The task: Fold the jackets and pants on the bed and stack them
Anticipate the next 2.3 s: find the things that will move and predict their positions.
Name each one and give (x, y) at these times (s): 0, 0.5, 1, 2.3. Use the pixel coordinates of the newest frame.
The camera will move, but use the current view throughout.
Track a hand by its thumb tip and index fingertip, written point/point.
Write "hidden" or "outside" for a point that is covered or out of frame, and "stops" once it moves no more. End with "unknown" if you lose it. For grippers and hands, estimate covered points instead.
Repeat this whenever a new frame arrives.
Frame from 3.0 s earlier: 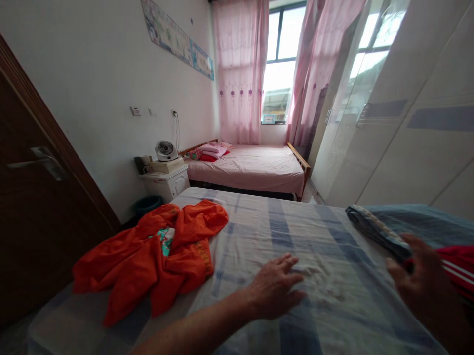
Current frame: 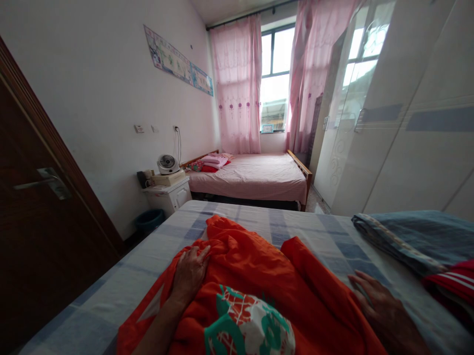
orange jacket: (248, 296) (248, 301) (266, 329) (266, 309)
left hand: (207, 256)/(210, 246) (223, 251)/(231, 249) (225, 314)/(238, 286) (247, 275)/(251, 260)
right hand: (356, 293)/(346, 281) (355, 290)/(347, 279) (333, 285)/(322, 264) (325, 252)/(325, 241)

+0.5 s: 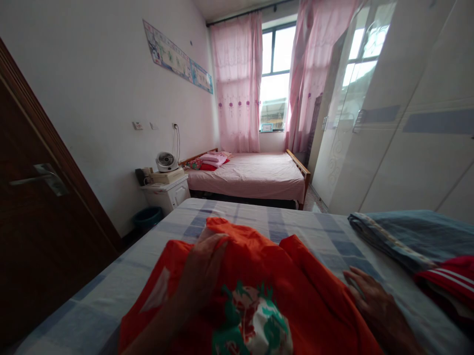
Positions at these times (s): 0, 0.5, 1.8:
orange jacket: (248, 296) (265, 324) (265, 304)
left hand: (224, 249)/(231, 246) (226, 308)/(238, 282) (246, 272)/(250, 258)
right hand: (351, 288)/(343, 278) (330, 282)/(320, 262) (322, 251)/(323, 240)

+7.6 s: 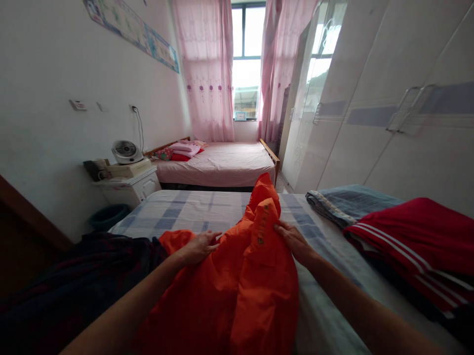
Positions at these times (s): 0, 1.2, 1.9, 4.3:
orange jacket: (233, 281) (252, 258) (243, 240) (256, 267)
left hand: (223, 246)/(224, 244) (204, 203)/(208, 203) (190, 295)/(205, 259) (190, 237)/(193, 232)

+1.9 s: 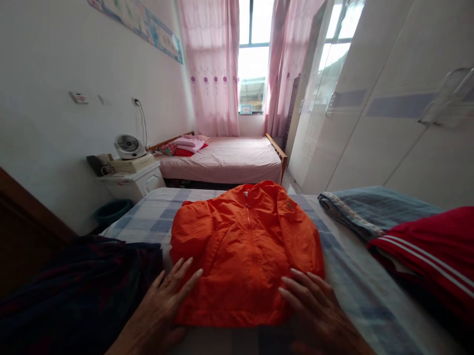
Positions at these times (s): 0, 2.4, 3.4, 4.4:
orange jacket: (246, 251) (261, 283) (266, 269) (255, 267)
left hand: (184, 316)/(202, 273) (187, 245)/(190, 239) (294, 219)/(292, 216) (271, 241)/(265, 249)
right hand: (292, 331)/(281, 289) (330, 241)/(329, 240) unknown

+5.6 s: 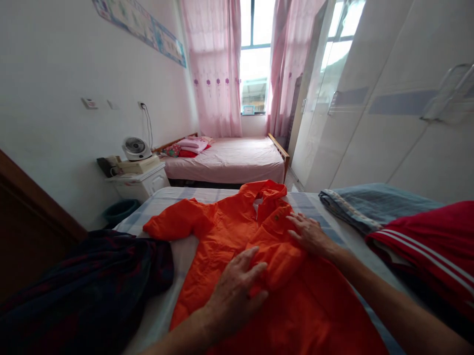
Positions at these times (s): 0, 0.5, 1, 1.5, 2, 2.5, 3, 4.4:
orange jacket: (256, 266) (248, 254) (239, 259) (248, 262) (249, 274) (248, 273) (251, 270) (253, 253)
left hand: (259, 294)/(266, 264) (261, 297)/(270, 268) (170, 218)/(166, 214) (223, 289)/(229, 267) (194, 236)/(201, 232) (215, 245)/(215, 221) (208, 229)/(216, 225) (208, 222)/(212, 214)
right hand: (290, 231)/(284, 219) (277, 215)/(275, 207) (269, 234)/(266, 224) (270, 233)/(267, 223) (245, 245)/(246, 247) (255, 206)/(253, 206) (287, 243)/(277, 231) (275, 232)/(269, 227)

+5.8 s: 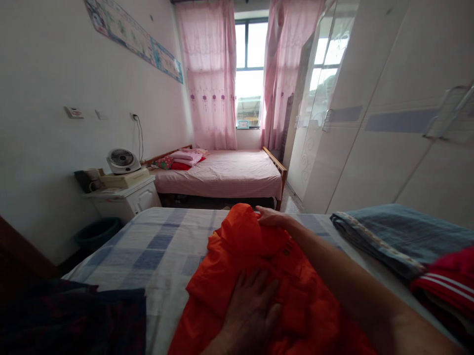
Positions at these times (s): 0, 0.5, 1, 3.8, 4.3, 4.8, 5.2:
orange jacket: (259, 286) (282, 334) outside hidden hidden outside outside
left hand: (283, 307)/(282, 281) (280, 317)/(279, 284) unknown

